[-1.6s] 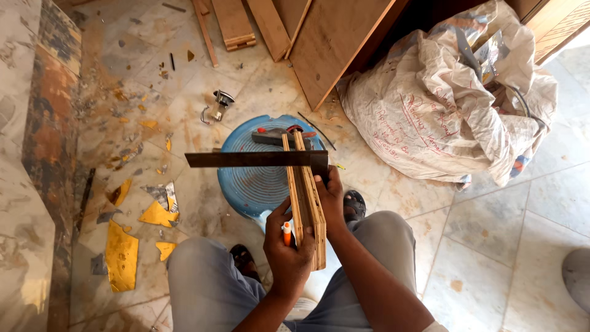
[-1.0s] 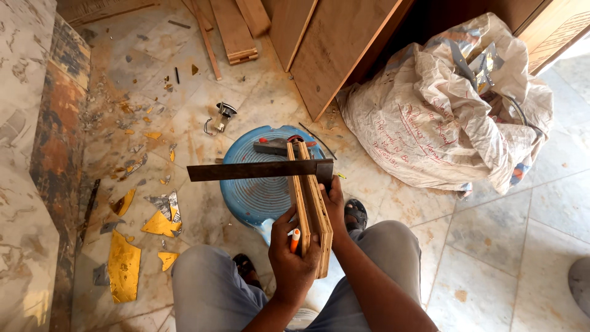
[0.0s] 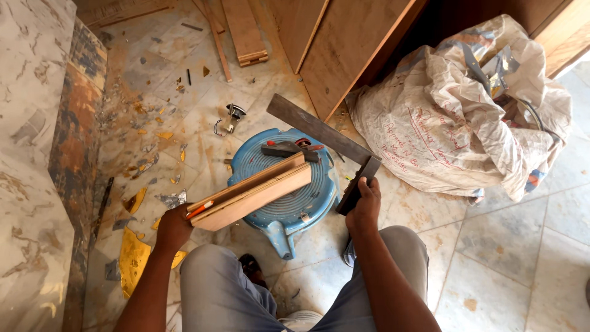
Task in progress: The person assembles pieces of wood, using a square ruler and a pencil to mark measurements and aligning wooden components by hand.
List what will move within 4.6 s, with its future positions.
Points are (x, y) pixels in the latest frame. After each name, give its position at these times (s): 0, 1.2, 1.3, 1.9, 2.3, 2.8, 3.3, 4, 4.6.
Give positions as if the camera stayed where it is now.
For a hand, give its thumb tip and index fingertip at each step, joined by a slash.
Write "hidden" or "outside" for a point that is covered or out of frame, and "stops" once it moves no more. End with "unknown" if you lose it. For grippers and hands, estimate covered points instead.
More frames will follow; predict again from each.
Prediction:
slotted plywood assembly: (251, 192) (266, 197) (272, 198) (280, 184) (274, 186) (279, 192) (295, 194) (292, 207) (293, 207)
dark metal try square: (332, 139) (342, 136) (342, 136) (320, 144) (338, 169) (311, 170) (324, 158) (312, 192) (322, 191)
orange pencil with white end: (200, 209) (277, 223) (277, 225) (292, 250) (293, 247) (293, 259) (289, 231) (306, 243) (307, 245)
left hand: (196, 215)/(197, 205) (264, 211)/(277, 199) (266, 209)/(280, 200) (299, 244)/(293, 236) (289, 227)/(299, 226) (283, 231)/(303, 231) (298, 232)/(309, 239) (321, 248)/(326, 257) (323, 249)/(330, 253)
right hand: (362, 178)/(360, 178) (371, 178)/(367, 177) (370, 178)/(367, 176) (351, 180)/(347, 185) (315, 194)/(318, 201) (311, 196)/(317, 201) (365, 204)/(364, 203) (346, 230)/(352, 225) (348, 229)/(357, 226)

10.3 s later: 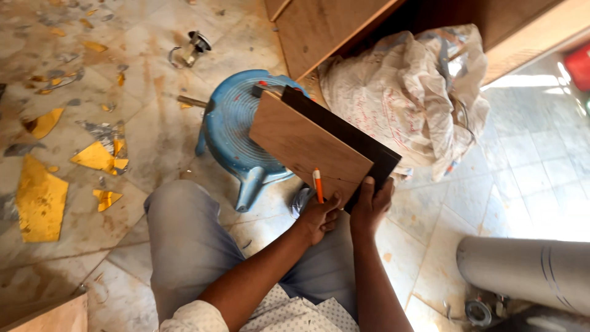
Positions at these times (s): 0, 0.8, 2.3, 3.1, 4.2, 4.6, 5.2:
dark metal try square: (351, 135) (351, 136) (356, 141) (353, 137) (371, 133) (364, 133) (359, 135)
right hand: (370, 178)/(374, 177) (363, 180)/(371, 183) (368, 183)/(378, 178) (368, 183)/(372, 180) (381, 173)/(385, 179) (377, 172)/(382, 180) (374, 175)/(378, 183)

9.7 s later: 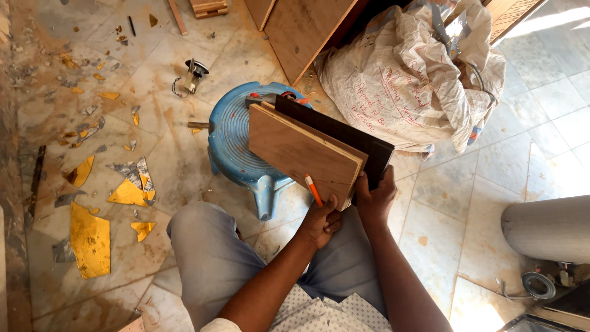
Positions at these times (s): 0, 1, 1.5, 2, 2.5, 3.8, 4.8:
slotted plywood assembly: (306, 153) (305, 153) (303, 154) (303, 152) (291, 162) (281, 170) (297, 155)
dark metal try square: (346, 132) (348, 131) (342, 131) (337, 125) (318, 128) (301, 173) (284, 154)
orange pencil with white end: (314, 191) (316, 190) (315, 191) (312, 189) (301, 193) hidden hidden
left hand: (331, 194)/(334, 198) (334, 194)/(334, 198) (331, 195)/(338, 198) (332, 199)/(332, 204) (317, 197)/(329, 204) (296, 214)/(318, 202) (322, 189)/(316, 176)
right hand: (362, 171)/(370, 175) (367, 169)/(378, 175) (359, 173)/(374, 173) (356, 173)/(368, 173) (338, 170)/(353, 176) (316, 209)/(323, 194) (309, 210)/(317, 174)

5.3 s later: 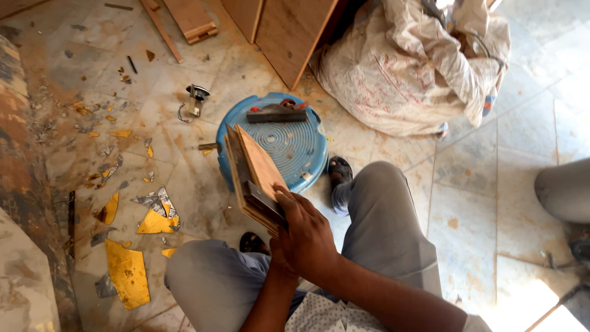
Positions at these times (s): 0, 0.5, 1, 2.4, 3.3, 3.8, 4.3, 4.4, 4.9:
slotted plywood assembly: (257, 175) (273, 186) (271, 190) (270, 189) (272, 190) (270, 189) stops
dark metal try square: (246, 179) (277, 174) (278, 167) (233, 182) (227, 194) (225, 189) (222, 186) (222, 185) (215, 190)
orange pencil with white end: hidden (278, 218) (270, 222) (270, 217) (273, 219) (268, 217) (266, 215) (266, 215) (261, 220)
left hand: (283, 226)/(297, 211) (288, 226)/(307, 227) (277, 230)/(303, 223) (277, 231)/(296, 225) (280, 231)/(296, 222) (276, 230)/(294, 221) (276, 228)/(295, 222) (276, 229)/(293, 222) (270, 231)/(293, 220)
right hand: (281, 227)/(280, 194) (296, 217)/(306, 198) (315, 199)/(326, 208) (291, 176)/(294, 180) (288, 187)/(285, 158) (287, 183)/(285, 150) (285, 180)/(283, 143) (285, 180)/(283, 143) (279, 183)/(278, 146)

